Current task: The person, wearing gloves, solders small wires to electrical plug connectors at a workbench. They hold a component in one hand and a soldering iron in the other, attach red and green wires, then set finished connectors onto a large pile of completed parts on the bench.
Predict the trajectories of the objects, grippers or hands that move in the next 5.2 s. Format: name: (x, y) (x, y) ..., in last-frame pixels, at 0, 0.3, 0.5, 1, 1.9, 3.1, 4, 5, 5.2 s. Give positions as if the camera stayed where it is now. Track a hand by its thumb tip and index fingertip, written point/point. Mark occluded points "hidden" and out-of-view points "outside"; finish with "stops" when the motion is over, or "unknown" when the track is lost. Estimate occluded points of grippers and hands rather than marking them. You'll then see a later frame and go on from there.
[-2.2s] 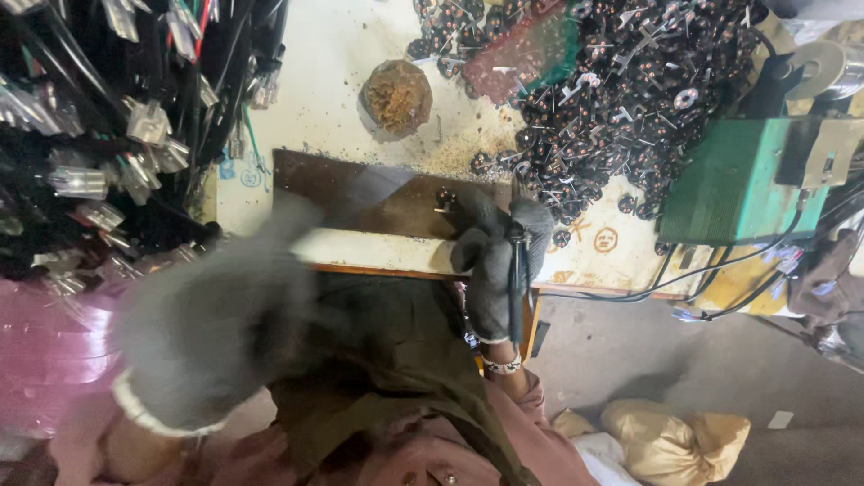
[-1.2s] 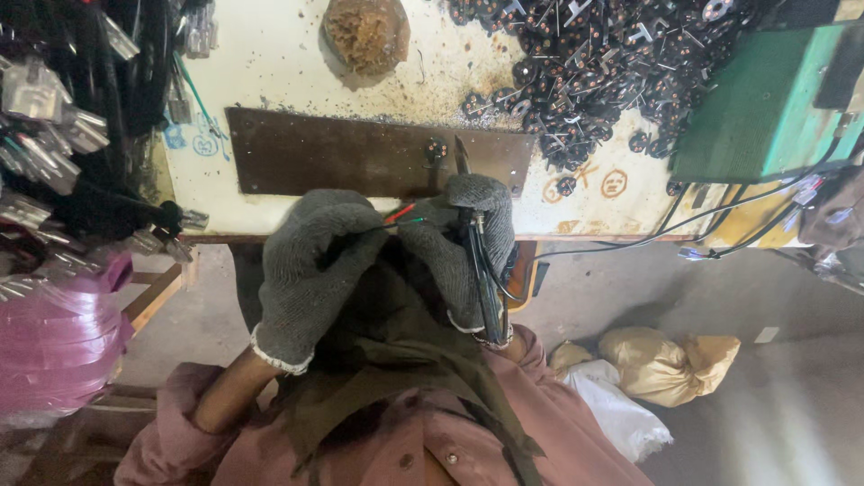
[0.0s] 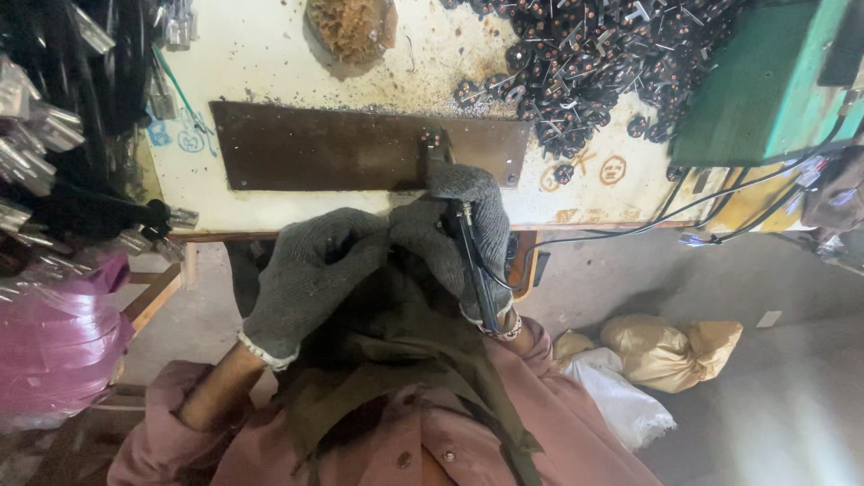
soldering iron: (467, 240) (470, 234) (478, 230) (457, 200) (464, 251) (455, 243) (452, 237) (472, 214) (411, 202)
black cable with red and green wires: (389, 232) (391, 225) (399, 220) (321, 59) (386, 163) hidden hidden (371, 171) (362, 174)
round black plug connector: (429, 140) (429, 140) (429, 140) (424, 148) (392, 156) (394, 153) hidden (376, 169) (374, 164)
left hand: (382, 247)/(384, 230) (372, 239)/(372, 225) (390, 232)/(391, 222) (352, 45)/(325, 42) (379, 174)/(368, 172) (388, 165)/(368, 173) (387, 172)/(378, 167) (367, 179)/(356, 182) (367, 174)/(348, 182)
right hand: (414, 226)/(434, 188) (417, 221)/(443, 183) (415, 228)/(433, 196) (408, 166)/(446, 148) (439, 223)/(442, 202) (421, 231)/(430, 204) (418, 215)/(425, 200) (432, 188)/(451, 163) (394, 165)/(410, 141)

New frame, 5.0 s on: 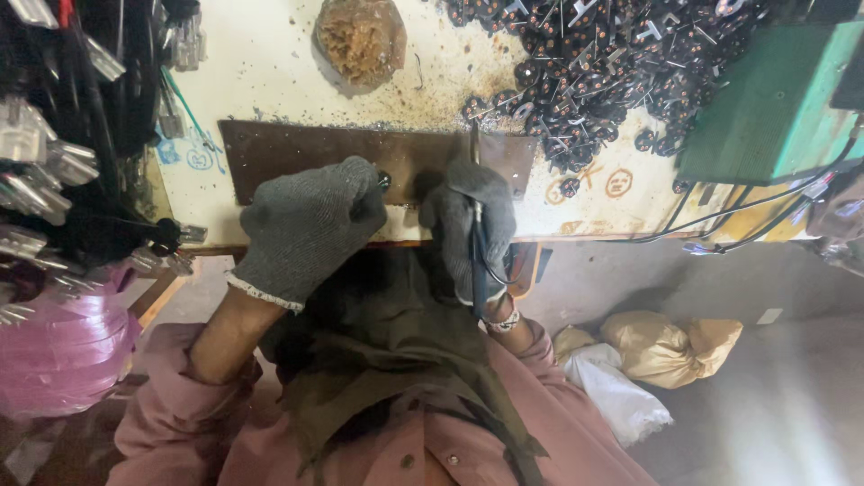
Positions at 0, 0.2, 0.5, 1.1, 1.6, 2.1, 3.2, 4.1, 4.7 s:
soldering iron: (478, 227) (418, 215) (420, 240) (463, 234) (474, 234) (470, 223) (470, 229) (483, 235) (448, 233)
black cable with red and green wires: (378, 184) (370, 186) (357, 190) (371, 204) (384, 197) (398, 199) (410, 197) (345, 161) (396, 203)
round black plug connector: (383, 181) (382, 176) (379, 167) (390, 162) (394, 166) (394, 179) (403, 181) (318, 93) (399, 182)
left hand: (374, 191)/(363, 195) (374, 186)/(355, 194) (379, 172)/(361, 174) (380, 220)/(359, 180) (371, 219)/(374, 207) (387, 215)/(384, 206) (395, 209)/(394, 207) (377, 141)/(350, 139) (387, 204)/(388, 191)
right hand: (439, 199)/(458, 175) (402, 178)/(418, 155) (395, 226)/(400, 207) (400, 214)/(417, 196) (408, 220)/(436, 179) (411, 204)/(435, 173) (429, 210)/(471, 181) (443, 192)/(454, 185) (409, 200)/(435, 179)

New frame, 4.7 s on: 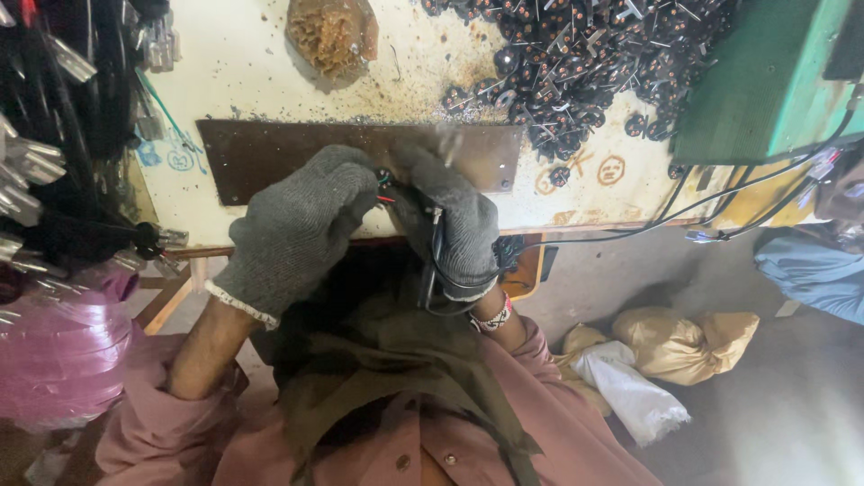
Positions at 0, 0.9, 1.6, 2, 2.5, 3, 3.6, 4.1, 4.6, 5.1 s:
soldering iron: (437, 227) (439, 213) (451, 262) (451, 256) (438, 262) (440, 261) (445, 258) (445, 253) (445, 257) (498, 232)
black cable with red and green wires: (379, 197) (379, 176) (380, 173) (381, 175) (380, 180) (379, 177) (380, 176) (379, 176) (381, 181) (375, 176)
left hand: (371, 199)/(370, 185) (369, 182)/(364, 175) (369, 181)/(362, 178) (367, 189)/(362, 179) (370, 197)/(362, 185) (375, 187)/(360, 188) (368, 188)/(358, 190) (372, 187)/(357, 192) (375, 199)/(364, 189) (368, 180)/(357, 183)
right hand: (397, 196)/(421, 173) (388, 197)/(411, 164) (426, 234)/(428, 218) (418, 238)/(424, 223) (405, 245)/(415, 231) (412, 239)/(418, 223) (413, 239)/(419, 222) (417, 223)/(419, 212) (415, 243)/(424, 225) (473, 214)/(460, 218)

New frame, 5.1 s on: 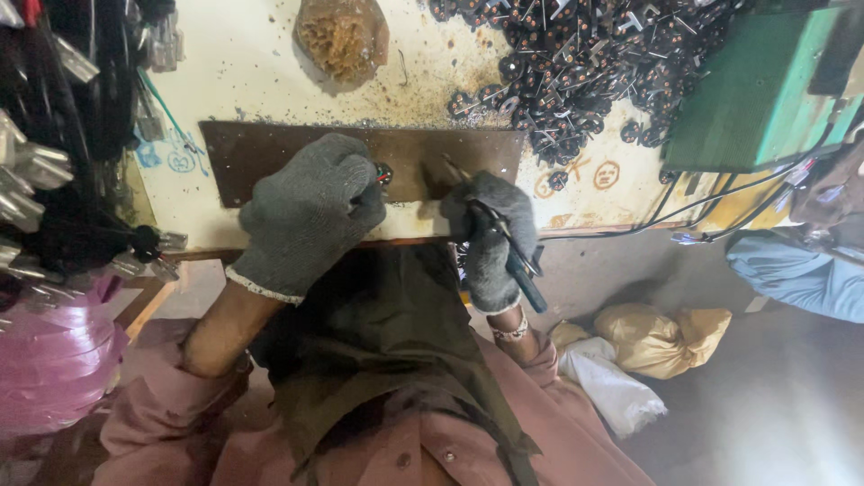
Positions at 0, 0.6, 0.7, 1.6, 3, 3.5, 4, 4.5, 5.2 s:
soldering iron: (499, 236) (480, 178) (462, 206) (487, 200) (488, 278) (487, 238) (541, 233) (450, 229) (471, 253)
black cable with red and green wires: (379, 180) (345, 175) (344, 173) (371, 180) hidden hidden hidden hidden hidden
round black plug connector: (383, 174) (349, 171) (349, 170) (375, 176) hidden hidden hidden hidden hidden
black cable with red and green wires: hidden hidden hidden hidden hidden hidden (388, 260) (364, 218) (385, 220)
left hand: (371, 183)/(361, 187) (331, 177)/(330, 181) (333, 178)/(329, 181) (363, 188)/(364, 183) (563, 221)/(684, 128) outside (346, 302)/(348, 241) (347, 241)/(344, 224) (369, 250)/(368, 229)
right hand: (476, 218)/(461, 221) (443, 136)/(456, 121) (429, 171)/(433, 154) (441, 167)/(452, 144) (488, 185)/(481, 189) (466, 184)/(457, 191) (494, 186)/(504, 180) (440, 211)/(442, 196) (394, 235)/(401, 211)

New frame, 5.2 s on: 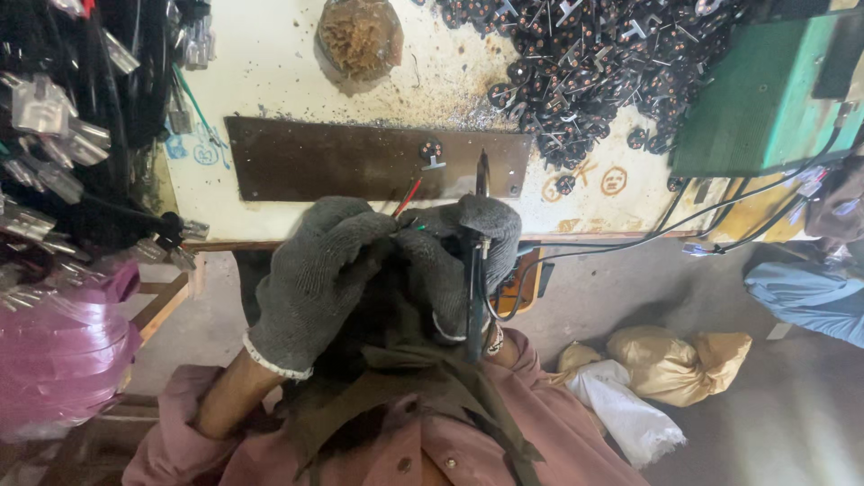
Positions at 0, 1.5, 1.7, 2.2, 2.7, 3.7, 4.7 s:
soldering iron: (479, 257) (467, 217) (458, 219) (469, 256) (456, 265) (447, 259) (452, 252)
black cable with red and green wires: (396, 220) (331, 102) (363, 172) (383, 180) (381, 185) hidden hidden
round black plug connector: (431, 151) (423, 172) (410, 175) (390, 174) (386, 175) hidden hidden
left hand: (379, 246)/(379, 224) (356, 92)/(345, 91) (360, 167)/(354, 161) (374, 188)/(373, 177) (371, 192)/(369, 189) (385, 183)/(370, 191) (382, 194)/(369, 195)
right hand: (404, 237)/(411, 215) (420, 192)/(452, 168) (435, 181)/(434, 164) (441, 235)/(438, 216) (425, 245)/(432, 229) (413, 244)/(421, 224) (419, 229)/(426, 220)

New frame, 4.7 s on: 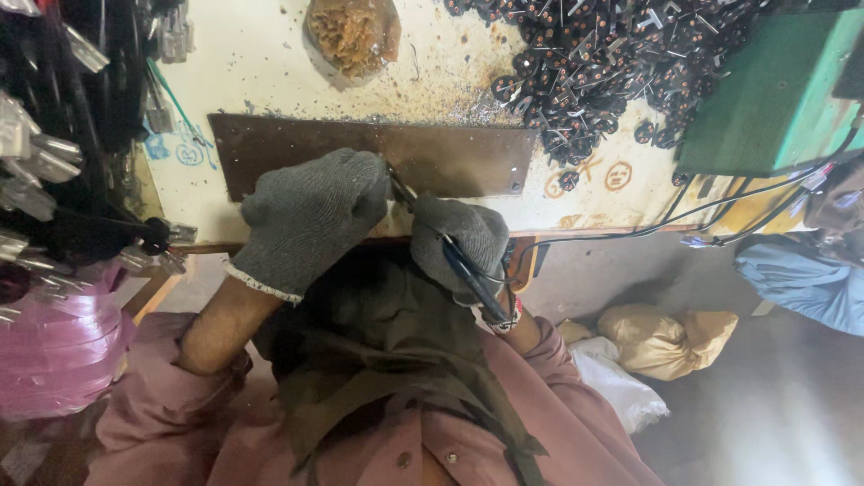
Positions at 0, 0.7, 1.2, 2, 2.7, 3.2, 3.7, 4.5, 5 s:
soldering iron: (451, 248) (504, 235) (494, 237) (466, 253) (463, 225) (477, 225) (493, 228) (453, 219) (447, 225)
black cable with red and green wires: hidden hidden hidden (385, 218) (393, 198) (404, 192) (321, 55) (390, 193) (390, 176)
round black plug connector: hidden (381, 173) (384, 176) (381, 163) (392, 175) (383, 164) (270, 9) (391, 177) (391, 172)
left hand: (378, 189)/(365, 190) (364, 186)/(359, 190) (375, 192)/(368, 191) (380, 176)/(360, 180) (389, 214)/(390, 210) (392, 199)/(385, 189) (338, 60)/(331, 52) (378, 198)/(380, 186) (377, 184)/(374, 175)
right hand: (417, 224)/(424, 216) (499, 232)/(496, 218) (458, 202)/(462, 188) (405, 226)/(424, 214) (415, 205)/(446, 179) (432, 204)/(463, 186) (446, 187)/(458, 175) (407, 192)/(416, 172) (387, 196)/(413, 167)

